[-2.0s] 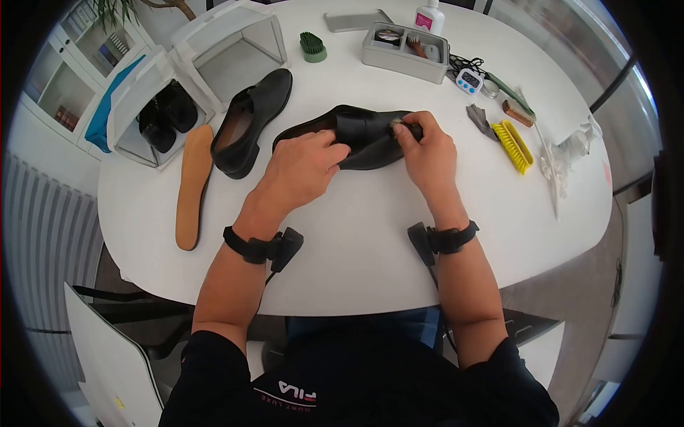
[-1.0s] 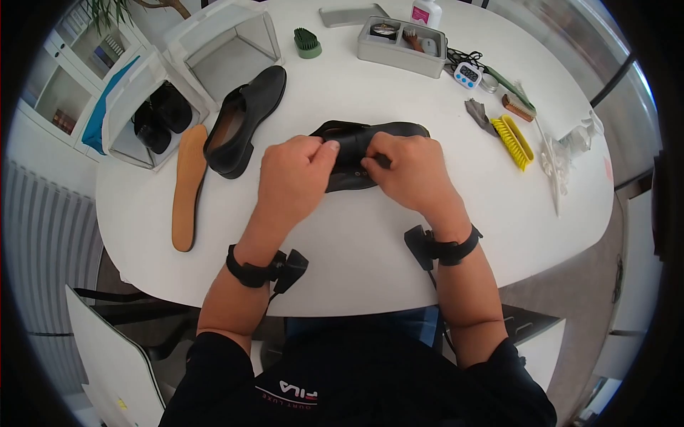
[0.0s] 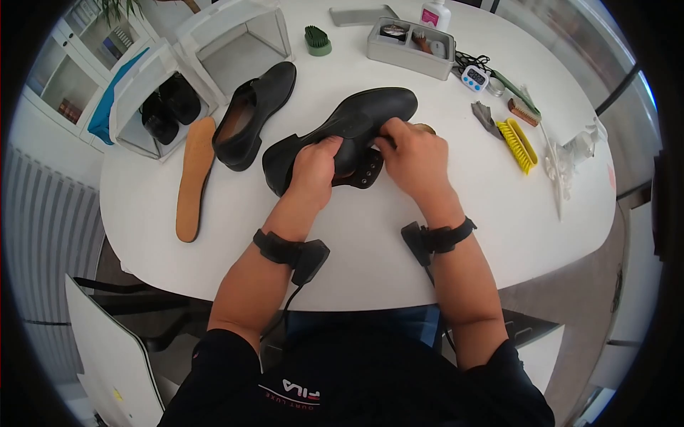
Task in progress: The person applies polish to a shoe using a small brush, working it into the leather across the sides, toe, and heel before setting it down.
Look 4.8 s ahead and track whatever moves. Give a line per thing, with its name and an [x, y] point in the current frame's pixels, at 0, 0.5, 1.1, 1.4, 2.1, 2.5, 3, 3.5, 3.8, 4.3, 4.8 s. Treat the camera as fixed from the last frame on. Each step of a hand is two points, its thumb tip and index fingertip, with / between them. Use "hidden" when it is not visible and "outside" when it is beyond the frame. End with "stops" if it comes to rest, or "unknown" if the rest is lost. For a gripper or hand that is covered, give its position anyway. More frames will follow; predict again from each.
small black-handled polish brush: [388, 141] [351, 158] [380, 141] [383, 139] [382, 142] [383, 142] [363, 152] [352, 163] [342, 181] [401, 132] [415, 123]
left hand: [337, 133]/[350, 133] [339, 137]/[356, 133] [346, 146]/[363, 134] [320, 125]/[360, 119] [320, 135]/[370, 122] [314, 130]/[367, 118] [325, 129]/[357, 121] [335, 131]/[345, 126] [326, 121]/[341, 123] [325, 124]/[338, 123] [361, 148]/[357, 149]
right hand: [373, 146]/[384, 141] [340, 162]/[347, 151] [362, 141]/[375, 129] [368, 136]/[379, 123] [360, 137]/[377, 132] [360, 139]/[375, 132] [349, 157]/[360, 145] [345, 167]/[352, 156] [334, 185]/[338, 174] [388, 128]/[397, 120] [402, 118]/[413, 114]

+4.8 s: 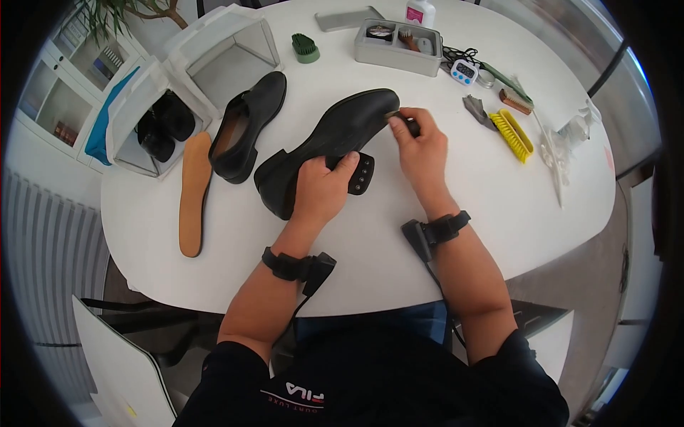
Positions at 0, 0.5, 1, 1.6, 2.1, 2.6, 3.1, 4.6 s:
black leather lace-up shoe: [326, 142] [326, 140] [330, 149] [333, 167] [333, 168] [340, 174] [324, 173] [333, 145]
small black-handled polish brush: [407, 123] [368, 148] [396, 122] [378, 135] [373, 135] [362, 137] [333, 177] [423, 116]
left hand: [355, 153]/[352, 153] [339, 144]/[343, 145] [356, 158]/[359, 157] [368, 182]/[364, 184] [367, 185]/[361, 194] [378, 199]/[374, 200] [381, 181]/[383, 176] [341, 148]/[343, 140]
right hand: [393, 119]/[404, 114] [359, 147]/[366, 134] [386, 122]/[395, 114] [376, 130]/[382, 123] [363, 138]/[372, 127] [346, 135]/[358, 131] [323, 174]/[334, 167] [412, 107]/[416, 114]

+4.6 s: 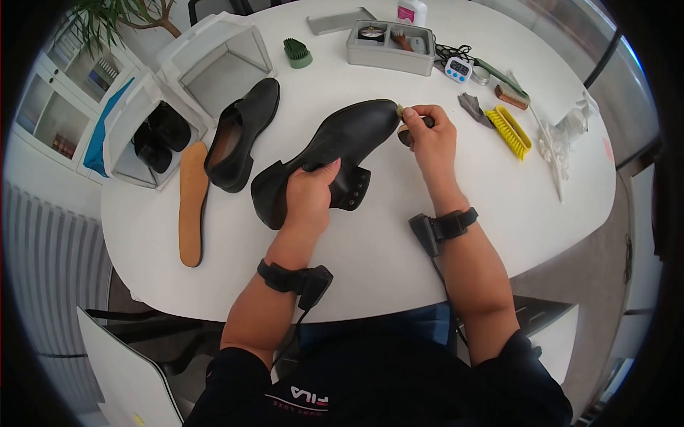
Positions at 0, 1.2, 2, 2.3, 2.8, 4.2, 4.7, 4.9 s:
black leather lace-up shoe: [326, 152] [323, 146] [321, 149] [324, 143] [329, 147] [309, 132] [319, 142] [320, 149]
small black-handled polish brush: [417, 117] [345, 173] [352, 167] [353, 157] [360, 163] [379, 129] [407, 117] [394, 132]
left hand: [335, 154]/[336, 146] [321, 147]/[331, 141] [319, 149]/[331, 145] [326, 149]/[342, 148] [314, 138]/[332, 138] [279, 132]/[282, 124] [300, 142]/[298, 135] [312, 148]/[313, 141]
right hand: [405, 109]/[409, 116] [336, 170]/[344, 160] [336, 171]/[347, 162] [337, 159]/[346, 149] [347, 166]/[356, 159] [369, 125]/[371, 125] [402, 107]/[399, 113] [393, 118]/[393, 126]

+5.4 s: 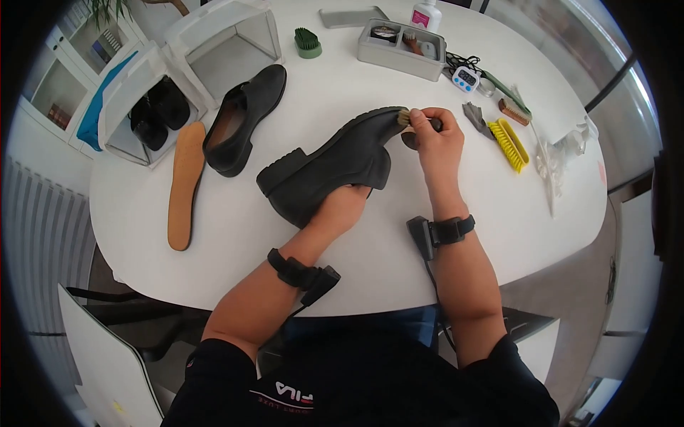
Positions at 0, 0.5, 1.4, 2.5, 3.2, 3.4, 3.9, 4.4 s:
black leather lace-up shoe: [333, 165] [335, 176] [331, 167] [341, 170] [327, 119] [319, 102] [311, 105] [324, 109]
small black-handled polish brush: [421, 121] [406, 124] [311, 201] [426, 121] [403, 117] [341, 155] [326, 177] [348, 139]
left hand: [369, 182]/[369, 173] [383, 188]/[378, 182] [390, 199]/[396, 181] [381, 192]/[375, 182] [296, 116]/[303, 117] [268, 107]/[279, 102] [266, 96]/[290, 91] [283, 94]/[306, 93]
right hand: [414, 110]/[416, 117] [388, 119]/[401, 120] [302, 205]/[310, 200] [416, 114]/[424, 119] [400, 112]/[400, 113] [335, 160]/[338, 155] [320, 184]/[322, 172] [337, 145]/[347, 132]

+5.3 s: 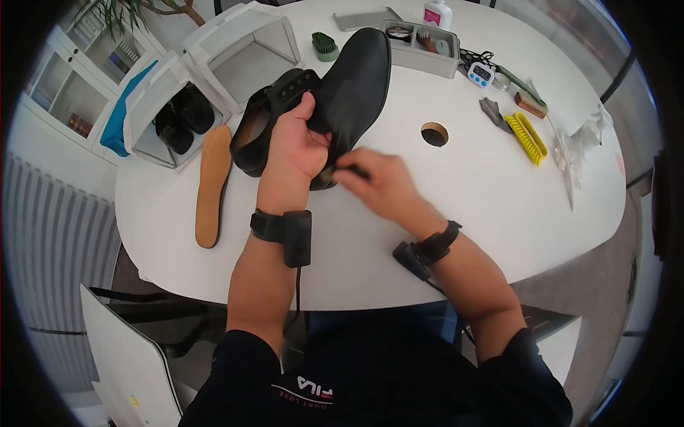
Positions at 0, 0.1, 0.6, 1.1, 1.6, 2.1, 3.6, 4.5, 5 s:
black leather lace-up shoe: [344, 109] [354, 111] [357, 131] [350, 138] [352, 138] [347, 135] [353, 159] [353, 167] [351, 168]
small black-handled polish brush: [346, 172] [389, 127] [397, 137] [385, 168] [407, 127] [370, 157] [424, 120] [403, 132] [363, 161]
left hand: [306, 93]/[324, 92] [318, 93]/[333, 93] [358, 124]/[364, 128] [353, 140]/[362, 142] [346, 136]/[358, 140] [340, 138]/[356, 142] [387, 177]/[379, 185] [386, 177]/[396, 170] [390, 185]/[402, 177]
right hand: [338, 179]/[343, 166] [383, 127]/[390, 121] [393, 129]/[398, 130] [379, 174]/[384, 171] [393, 128]/[401, 125] [364, 154]/[370, 146] [413, 111]/[420, 117] [386, 129]/[398, 131] [358, 152]/[369, 151]

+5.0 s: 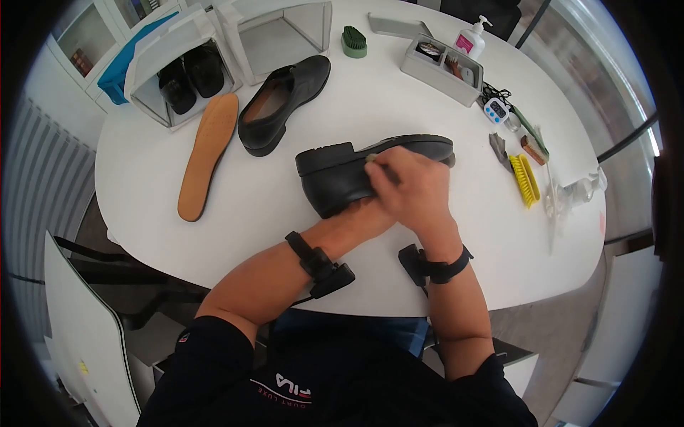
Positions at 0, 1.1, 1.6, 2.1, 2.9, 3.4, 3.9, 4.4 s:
black leather lace-up shoe: [361, 171] [353, 170] [352, 172] [363, 168] [372, 139] [380, 132] [368, 128] [366, 127]
small black-handled polish brush: [384, 168] [360, 158] [357, 162] [368, 176] [451, 150] [402, 166] [373, 176] [385, 171]
left hand: [397, 196]/[410, 191] [408, 197]/[414, 183] [399, 191]/[411, 184] [399, 195]/[410, 190] [387, 149]/[379, 145] [368, 103]/[369, 104] [360, 100]/[373, 102] [361, 101]/[373, 104]
right hand: [381, 157]/[391, 159] [351, 158]/[361, 156] [345, 161]/[357, 156] [359, 176]/[367, 172] [450, 136]/[446, 143] [405, 161]/[414, 154] [376, 172]/[387, 164] [380, 173]/[391, 165]

